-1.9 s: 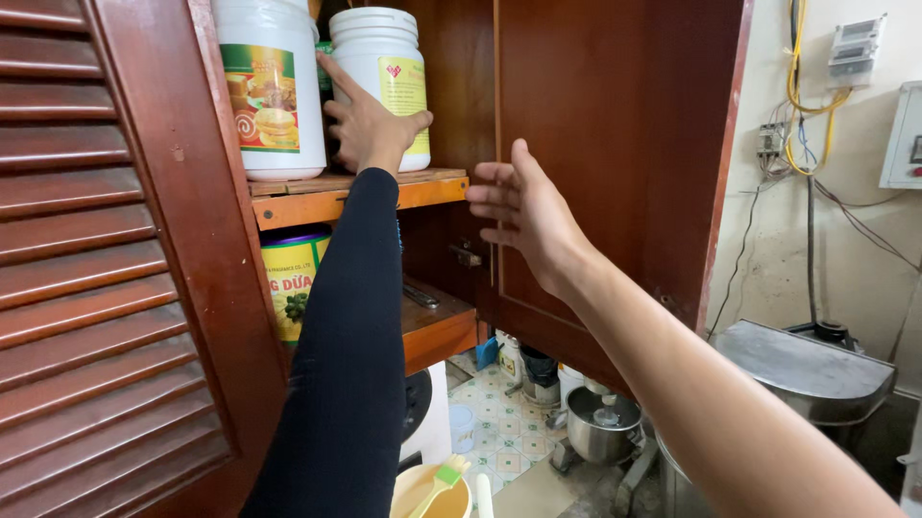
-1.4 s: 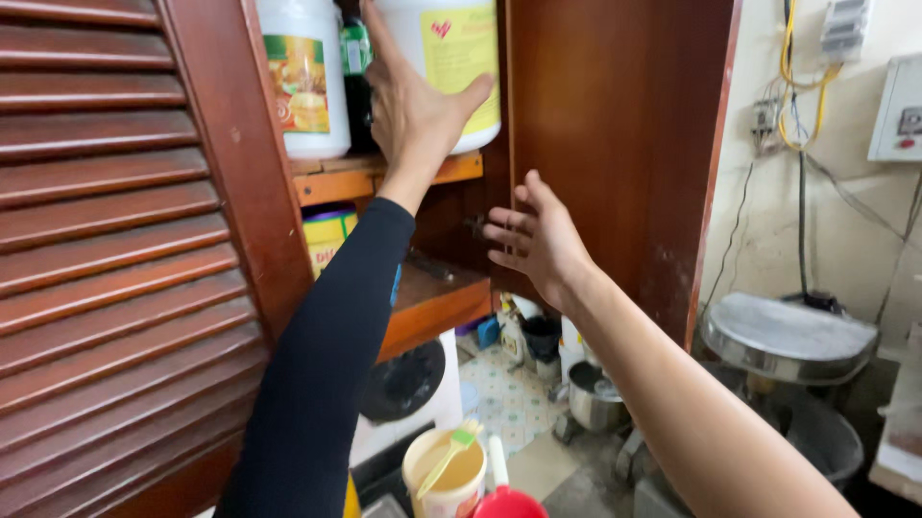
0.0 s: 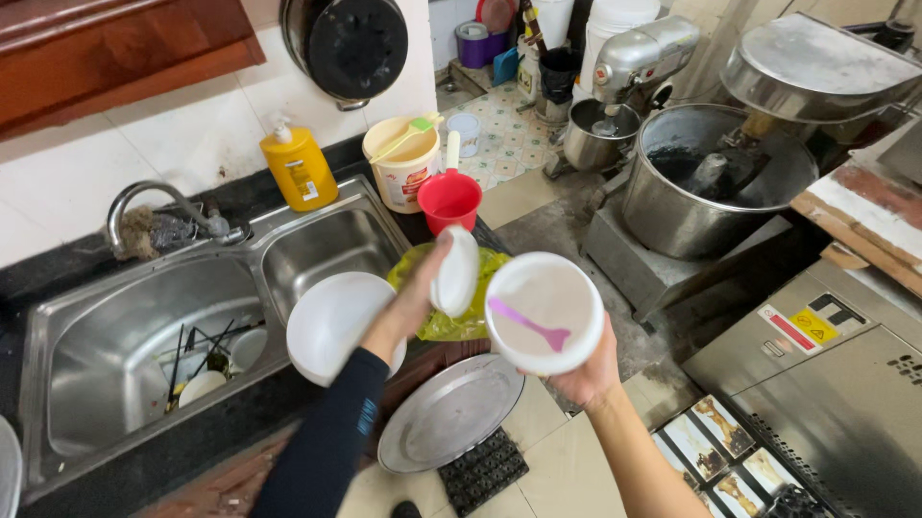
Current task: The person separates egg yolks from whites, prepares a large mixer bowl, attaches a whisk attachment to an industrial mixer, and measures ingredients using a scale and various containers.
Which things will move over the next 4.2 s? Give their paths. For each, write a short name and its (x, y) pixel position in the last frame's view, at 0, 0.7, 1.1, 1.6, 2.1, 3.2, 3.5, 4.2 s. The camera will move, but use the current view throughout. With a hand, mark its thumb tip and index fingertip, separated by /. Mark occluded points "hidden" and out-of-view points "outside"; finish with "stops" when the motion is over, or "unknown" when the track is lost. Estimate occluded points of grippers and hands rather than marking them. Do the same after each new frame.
white jar with yellow label: (546, 315) (549, 324) (545, 330) (530, 337) (506, 329) (452, 317) (447, 320) (464, 328)
purple plastic spoon: (529, 324) (530, 341) (518, 327) (486, 332) (464, 353) (377, 313) (342, 306) (357, 307)
left hand: (448, 240)/(467, 234) (491, 284)/(488, 284) (484, 312)/(484, 310) (457, 344)/(461, 340) (464, 354)/(460, 356) (343, 322)/(352, 334) (305, 320)/(315, 330) (329, 325)/(330, 327)
right hand: (594, 302)/(544, 297) (600, 311)/(561, 304) (587, 299)/(549, 299) (574, 297)/(541, 301) (549, 293)/(515, 296) (496, 298)/(460, 301) (495, 302)/(461, 304) (509, 309)/(478, 309)

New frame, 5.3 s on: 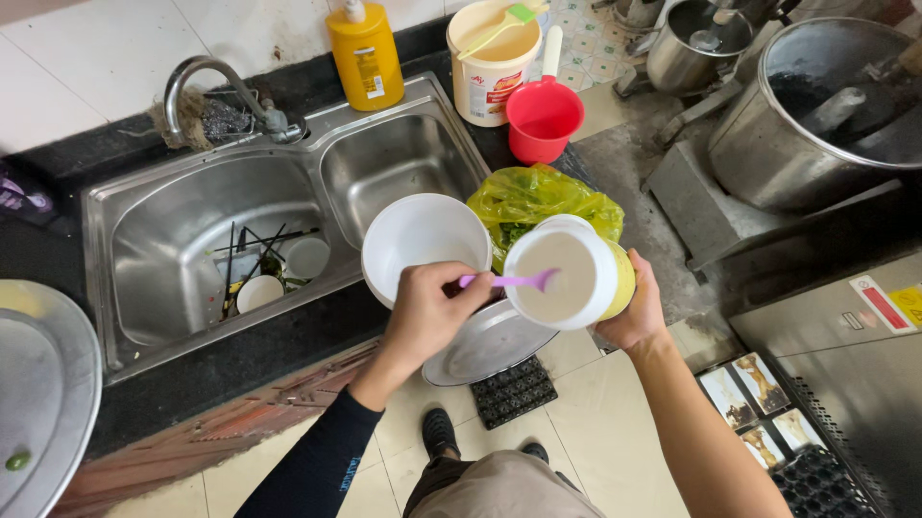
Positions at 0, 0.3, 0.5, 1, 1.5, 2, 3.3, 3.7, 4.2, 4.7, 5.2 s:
white jar with yellow label: (572, 278) (563, 262) (561, 259) (567, 265) (592, 270) (681, 240) outside hidden hidden hidden hidden
purple plastic spoon: (510, 281) (498, 264) (484, 256) (416, 259) (584, 268) (655, 184) hidden hidden hidden hidden hidden
left hand: (491, 278)/(482, 284) (466, 266)/(464, 270) (447, 256)/(454, 270) (394, 255)/(385, 267) (560, 249)/(557, 231) (542, 188)/(582, 200) outside unknown
right hand: (633, 249)/(587, 244) (625, 246)/(574, 241) (620, 244)/(571, 240) (629, 260)/(583, 254) (638, 262)/(584, 254) (682, 239)/(604, 228) outside unknown

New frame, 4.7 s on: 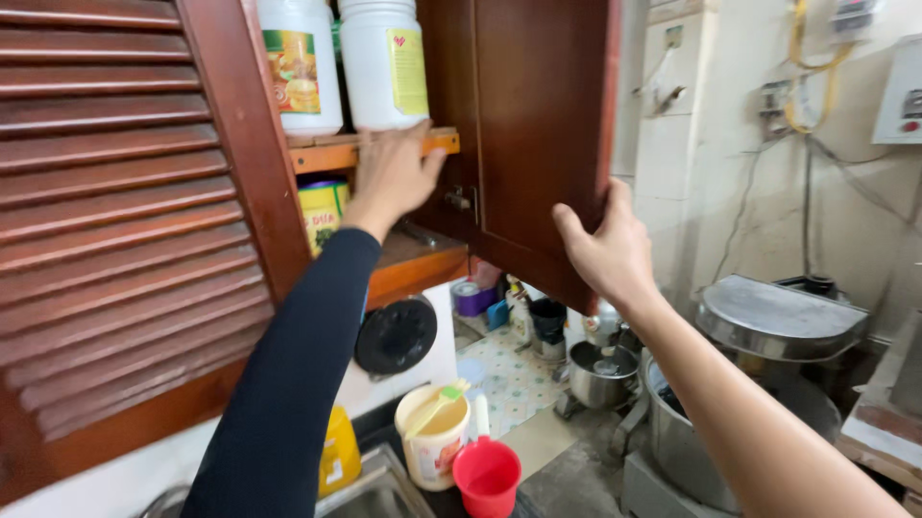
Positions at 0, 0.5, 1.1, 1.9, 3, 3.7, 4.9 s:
white plastic mixing bowl: outside outside outside outside (725, 298) (774, 306) hidden
wooden cabinet door: (540, 137) (367, 203) hidden hidden hidden hidden hidden
left hand: (444, 150)/(430, 118) (388, 254)/(345, 224) outside outside (695, 308)/(680, 305) (708, 270)/(707, 271) (626, 295)/(628, 288)
right hand: (560, 208)/(599, 179) (471, 371)/(453, 349) outside outside (764, 315)/(766, 324) (813, 285)/(828, 294) (640, 324)/(648, 335)

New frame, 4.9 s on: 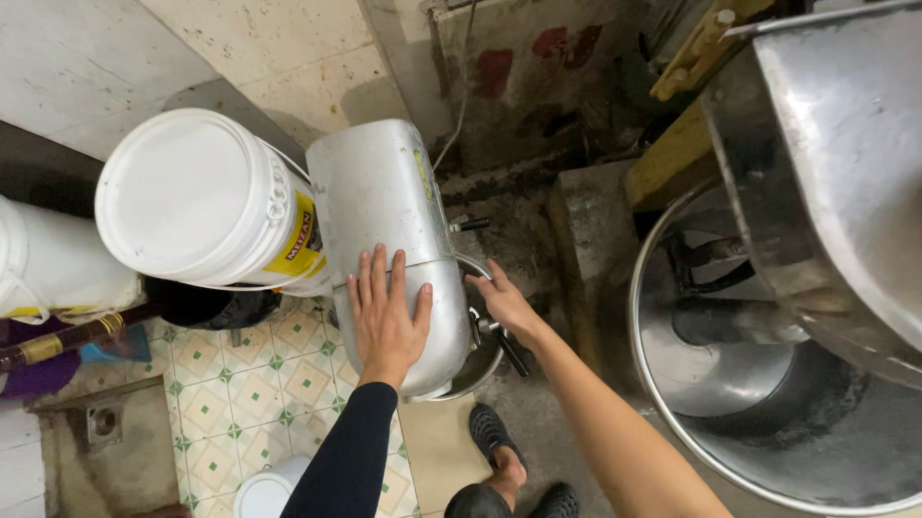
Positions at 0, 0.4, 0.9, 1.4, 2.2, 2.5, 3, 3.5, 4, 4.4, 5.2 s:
right hand: (480, 276)/(488, 260) (480, 278)/(478, 262) (478, 273)/(496, 246) (486, 276)/(490, 258) (493, 315)/(496, 328) (492, 316)/(496, 327) (492, 316)/(495, 327) (492, 316)/(495, 325) (494, 316)/(498, 325) (493, 316)/(499, 328) (486, 311)/(505, 350)

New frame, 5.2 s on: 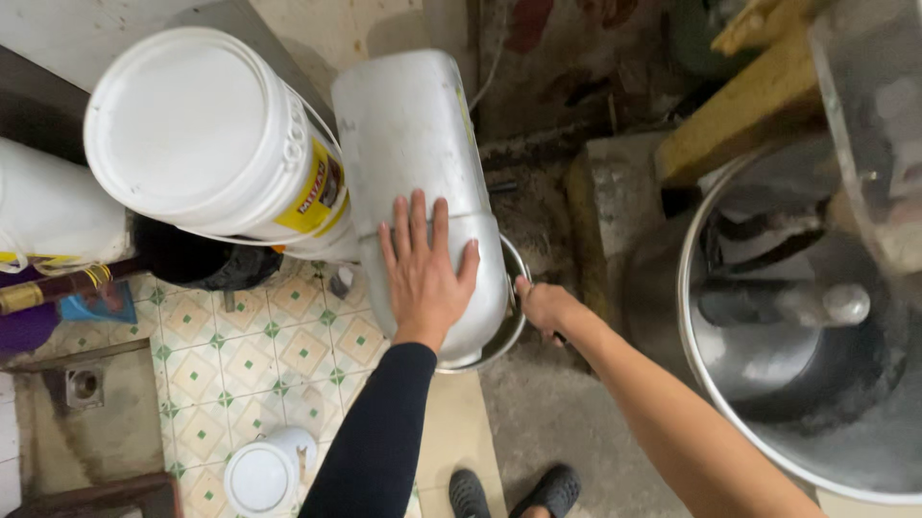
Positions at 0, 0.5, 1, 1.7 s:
black mixer lever handle: (543, 317) (551, 314) (552, 295) (555, 293)
right hand: (520, 275)/(536, 318) (517, 273)/(537, 316) (531, 289)/(517, 298) (542, 257)/(547, 253)

